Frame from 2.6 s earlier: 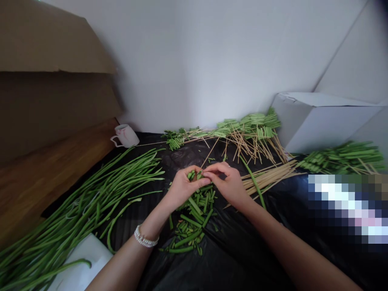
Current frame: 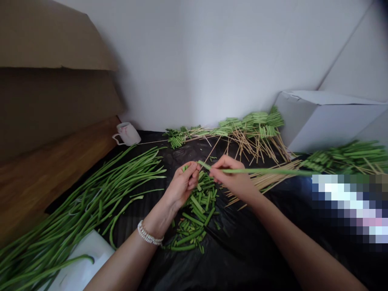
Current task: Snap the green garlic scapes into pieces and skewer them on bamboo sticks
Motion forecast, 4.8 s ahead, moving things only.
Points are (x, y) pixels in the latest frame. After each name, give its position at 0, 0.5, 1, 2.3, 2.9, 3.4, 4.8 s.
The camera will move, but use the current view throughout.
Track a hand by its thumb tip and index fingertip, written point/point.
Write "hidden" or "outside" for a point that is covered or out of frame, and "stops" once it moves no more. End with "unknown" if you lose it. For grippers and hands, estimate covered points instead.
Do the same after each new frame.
long green garlic scape: (252, 171) (236, 162) (223, 167) (216, 168) (221, 165) (229, 168) (215, 180)
left hand: (198, 162)/(197, 168) (216, 191)/(219, 193) (214, 184)/(209, 188) (207, 171)/(204, 174) (213, 177)/(208, 182) (186, 156)/(183, 164) (186, 156)/(184, 165)
right hand: (211, 172)/(214, 175) (223, 156)/(225, 168) (210, 169)/(215, 173) (203, 174)/(209, 180) (212, 164)/(215, 169) (209, 169)/(211, 172) (205, 178)/(202, 180)

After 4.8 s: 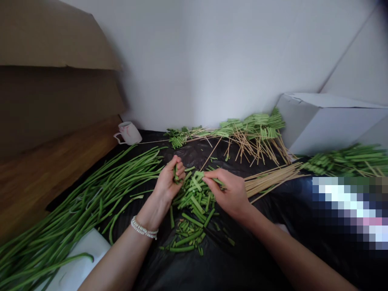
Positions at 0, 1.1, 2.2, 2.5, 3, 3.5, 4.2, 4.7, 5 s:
long green garlic scape: (215, 180) (206, 178) hidden hidden hidden hidden hidden hidden hidden
long green garlic scape: hidden hidden hidden hidden hidden (150, 154) (209, 159) (226, 158) (233, 160)
left hand: (187, 155)/(185, 164) (207, 174)/(203, 184) (184, 159)/(203, 158) (185, 162)/(188, 161) (158, 172)/(163, 167) (158, 159)/(161, 155) (217, 195)/(224, 195) (202, 174)/(207, 172) (206, 178)/(206, 179)
right hand: (206, 178)/(202, 179) (205, 179)/(207, 187) (210, 176)/(201, 164) (206, 182)/(197, 179) (205, 184)/(198, 181) (205, 185)/(198, 181) (209, 171)/(208, 167) (214, 166)/(218, 165) (207, 172)/(212, 172)

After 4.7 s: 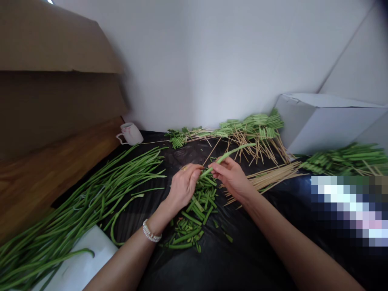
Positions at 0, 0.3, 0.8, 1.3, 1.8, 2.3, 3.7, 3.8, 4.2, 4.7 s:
long green garlic scape: (223, 158) (230, 160) (230, 160) (233, 162) (231, 163) (215, 165) (226, 164) (227, 163) (216, 162) (220, 164)
left hand: (200, 173)/(205, 172) (204, 177)/(204, 179) (208, 177)/(204, 188) (201, 172)/(195, 183) (207, 174)/(203, 185) (203, 169)/(208, 185) (196, 174)/(195, 188) (195, 168)/(196, 179) (210, 180)/(208, 174) (208, 177)/(207, 177)
right hand: (212, 165)/(216, 164) (205, 171)/(210, 171) (208, 172)/(214, 176) (211, 173)/(215, 176) (202, 183)/(206, 179) (208, 170)/(209, 174) (205, 173)/(209, 178) (202, 175)/(207, 178) (195, 188)/(202, 190) (201, 182)/(208, 189)

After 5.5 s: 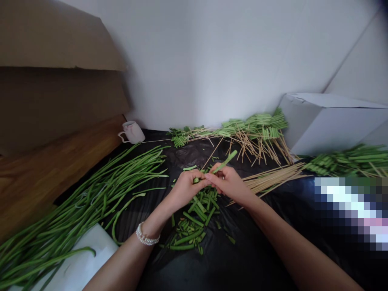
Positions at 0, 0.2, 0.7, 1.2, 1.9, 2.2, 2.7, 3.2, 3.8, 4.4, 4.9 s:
long green garlic scape: (221, 167) (220, 167) (223, 167) (224, 167) (204, 170) (207, 178) (209, 178) (209, 177) (210, 176) (210, 188) hidden
left hand: (213, 182)/(212, 185) (212, 184)/(209, 187) (211, 180)/(212, 186) (201, 165)/(202, 174) (206, 171)/(205, 178) (210, 177)/(206, 182) (210, 179)/(209, 184) (213, 181)/(210, 186) (213, 182)/(210, 185) (201, 164)/(201, 178) (197, 162)/(198, 174)
right hand: (206, 175)/(210, 178) (206, 178)/(211, 183) (210, 171)/(213, 181) (214, 173)/(216, 184) (202, 179)/(210, 190) (211, 167)/(213, 174) (209, 170)/(213, 178) (207, 171)/(211, 178) (214, 162)/(210, 175) (210, 169)/(208, 179) (193, 222)/(194, 225)

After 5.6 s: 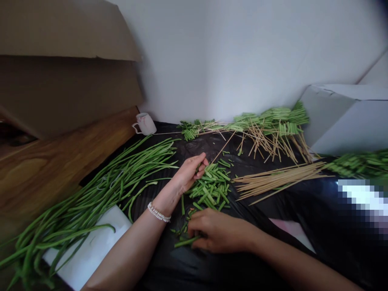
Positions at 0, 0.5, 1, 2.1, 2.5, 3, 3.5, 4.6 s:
bunch of snapped scape pieces: (188, 240) (198, 202) hidden hidden hidden hidden hidden hidden
left hand: (208, 153)/(207, 165) (199, 148)/(197, 155) (202, 149)/(209, 161) (219, 165)/(217, 161) (219, 165)/(216, 162) (221, 168)/(221, 165) (217, 165)/(216, 160) (212, 170)/(219, 168)
right hand: (195, 245)/(194, 242) (204, 204)/(203, 206) (220, 169)/(217, 168) (223, 167)/(223, 150) (223, 167)/(219, 165) (224, 165)/(220, 163) (221, 166)/(216, 161) (222, 168)/(216, 164)

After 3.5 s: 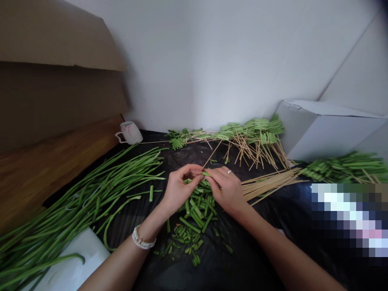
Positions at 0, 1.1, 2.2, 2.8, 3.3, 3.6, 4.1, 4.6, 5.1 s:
curved green garlic scape: hidden hidden hidden hidden (153, 157) (187, 157) (221, 164) (222, 161) (217, 173)
left hand: (204, 177)/(203, 171) (199, 182)/(206, 179) (196, 178)/(201, 177) (151, 178)/(156, 175) (160, 161)/(164, 157) (200, 186)/(207, 184) (189, 167)/(194, 164) (202, 181)/(206, 179) (189, 169)/(186, 176)
right hand: (208, 177)/(203, 172) (210, 179)/(204, 174) (206, 180)/(202, 177) (204, 187)/(203, 188) (205, 185)/(202, 187) (211, 169)/(202, 174) (221, 163)/(215, 165) (221, 162)/(215, 161) (207, 176)/(204, 172)

